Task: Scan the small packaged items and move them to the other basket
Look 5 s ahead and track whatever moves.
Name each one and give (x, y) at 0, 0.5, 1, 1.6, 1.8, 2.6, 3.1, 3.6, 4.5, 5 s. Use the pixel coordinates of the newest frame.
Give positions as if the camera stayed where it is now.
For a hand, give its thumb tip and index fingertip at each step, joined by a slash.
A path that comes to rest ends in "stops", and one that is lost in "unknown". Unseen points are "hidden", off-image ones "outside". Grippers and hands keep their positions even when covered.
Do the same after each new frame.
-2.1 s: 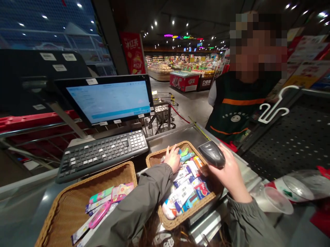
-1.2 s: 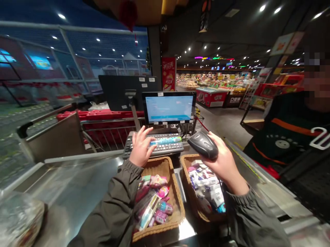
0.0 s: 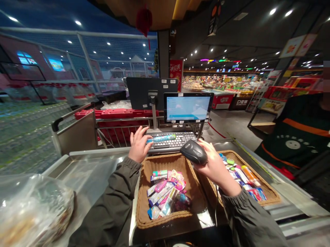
black barcode scanner: (194, 152) (203, 153) (213, 153) (247, 150) (266, 149) (262, 147) (265, 144) (236, 132) (201, 145) (200, 149)
slim blue candy tube: (161, 139) (167, 144) (173, 176) hidden hidden hidden hidden hidden (168, 182) (168, 182)
short blue and white candy pack: (223, 157) (223, 157) (223, 157) (223, 157) (223, 157) (224, 157) (226, 144) (206, 125) (183, 128) (176, 135)
left hand: (152, 142)/(152, 140) (157, 146)/(158, 144) (167, 170)/(167, 171) (188, 167)/(187, 163) (209, 161)/(210, 153) (222, 153)/(221, 155) (222, 144)/(221, 143) (199, 128)/(197, 126) (175, 131)/(174, 129) (169, 139)/(168, 137)
right hand: (195, 163)/(192, 152) (202, 162)/(201, 152) (212, 162)/(211, 153) (243, 158)/(247, 147) (260, 155)/(267, 145) (258, 152)/(262, 144) (261, 149)/(264, 141) (235, 141)/(234, 130) (202, 154)/(199, 141) (201, 159)/(198, 146)

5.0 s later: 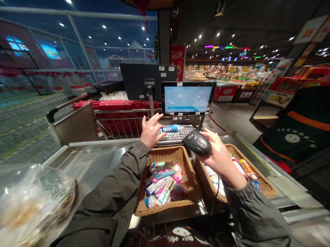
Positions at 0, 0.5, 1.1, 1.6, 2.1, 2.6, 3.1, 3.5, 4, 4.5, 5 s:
black barcode scanner: (197, 143) (194, 150) (218, 152) (265, 149) (271, 144) (259, 141) (262, 142) (262, 144) (259, 139) (220, 141) (200, 144)
short blue and white candy pack: (172, 128) (169, 153) (164, 165) stops
yellow and blue snack packet: hidden hidden hidden hidden hidden (223, 158) (225, 157) (225, 157) (220, 138) (191, 124) (175, 124)
left hand: (165, 132)/(164, 130) (163, 156)/(162, 154) (164, 166)/(164, 162) (205, 163)/(202, 158) (230, 159)/(221, 156) (230, 160)/(221, 156) (223, 162)/(218, 155) (225, 162)/(217, 158) (211, 142)/(209, 136) (181, 130)/(180, 124) (166, 131)/(166, 124)
right hand: (197, 153)/(195, 140) (194, 159)/(193, 150) (217, 160)/(217, 149) (260, 157)/(267, 144) (265, 151)/(270, 140) (255, 146)/(259, 137) (258, 148)/(263, 138) (259, 150)/(262, 139) (256, 146)/(258, 134) (220, 150)/(217, 138) (201, 154)/(198, 143)

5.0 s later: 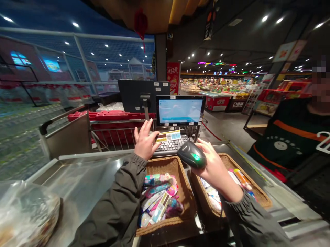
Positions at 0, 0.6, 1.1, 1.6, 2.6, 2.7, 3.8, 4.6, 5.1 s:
black barcode scanner: (192, 155) (188, 164) (184, 172) (195, 176) (262, 166) (259, 164) (201, 155) (187, 166) (192, 165)
yellow and blue snack packet: (168, 136) (162, 147) (159, 181) (158, 199) stops
yellow and pink snack packet: hidden hidden hidden hidden (220, 175) (220, 174) (180, 141) (161, 146) (166, 169)
left hand: (160, 142)/(159, 135) (155, 155)/(154, 148) (154, 187)/(153, 180) (156, 197)/(156, 182) (221, 179)/(217, 169) (219, 176)/(217, 170) (168, 145)/(168, 139) (151, 152)/(150, 145) (158, 173)/(157, 169)
right hand: (193, 165)/(189, 154) (189, 175)/(186, 163) (185, 183)/(183, 171) (195, 187)/(194, 174) (257, 173)/(261, 161) (255, 171)/(258, 159) (204, 164)/(200, 153) (189, 176)/(186, 164) (193, 175)/(191, 165)

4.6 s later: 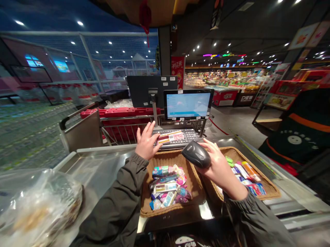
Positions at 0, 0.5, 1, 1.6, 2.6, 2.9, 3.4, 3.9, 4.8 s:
black barcode scanner: (196, 154) (201, 155) (205, 156) (273, 141) (260, 138) (244, 136) (210, 141) (197, 145) (192, 158)
yellow and pink snack packet: (171, 137) (175, 159) (175, 174) stops
white stick packet with purple end: hidden hidden hidden (222, 159) (229, 142) (207, 125) (188, 127) (179, 129) (169, 164)
left hand: (161, 143)/(160, 137) (167, 163)/(166, 160) (174, 181)/(170, 172) (219, 169)/(218, 162) (223, 149)/(220, 147) (199, 131)/(199, 131) (182, 134)/(183, 134) (173, 136)/(173, 136) (164, 167)/(164, 167)
right hand: (198, 164)/(195, 153) (201, 164)/(199, 155) (207, 164)/(205, 155) (266, 149)/(269, 139) (255, 144)/(258, 134) (242, 143)/(241, 134) (213, 150)/(209, 139) (200, 154)/(196, 143) (193, 167)/(191, 158)

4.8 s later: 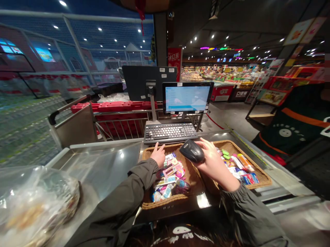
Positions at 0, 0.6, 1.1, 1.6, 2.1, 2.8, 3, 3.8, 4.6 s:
black barcode scanner: (192, 152) (215, 149) (253, 147) (259, 142) (253, 139) (241, 134) (234, 131) (208, 135) (198, 146)
pink candy tube: hidden hidden hidden (221, 152) (220, 151) (206, 127) (198, 121) (176, 123) (170, 152)
left hand: (163, 161)/(163, 160) (183, 159)/(181, 153) (209, 156)/(204, 152) (222, 153)/(218, 150) (216, 151)/(215, 151) (198, 126)/(197, 127) (189, 122)/(187, 123) (167, 125)/(165, 125) (161, 154)/(162, 155)
right hand: (194, 160)/(191, 151) (214, 157)/(213, 146) (249, 154)/(252, 146) (256, 147)/(257, 141) (251, 144)/(252, 138) (240, 141)/(239, 134) (233, 138)/(232, 129) (208, 144)/(206, 134) (198, 155)/(196, 147)

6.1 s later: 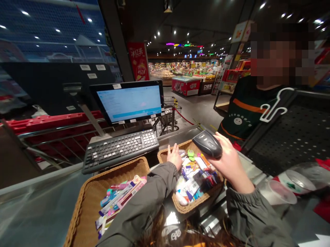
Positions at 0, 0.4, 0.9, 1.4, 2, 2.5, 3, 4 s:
black barcode scanner: (208, 144) (201, 139) (204, 140) (201, 140) (200, 142) (190, 142) (152, 157) (114, 182)
white stick packet with purple end: hidden (182, 153) (182, 153) (177, 160) (176, 159) (163, 135) (136, 134) (89, 158)
left hand: (183, 159)/(179, 157) (182, 164)/(178, 160) (176, 162)/(176, 162) (173, 164)/(173, 164) (171, 165)/(168, 165) (144, 139)/(147, 142) (113, 137)/(118, 140) (68, 162)/(77, 166)
right hand: (205, 153)/(206, 142) (199, 146)/(201, 138) (202, 148)/(203, 137) (199, 148)/(200, 138) (198, 149)/(199, 139) (189, 150)/(188, 139) (153, 171)/(151, 155) (115, 200)/(112, 178)

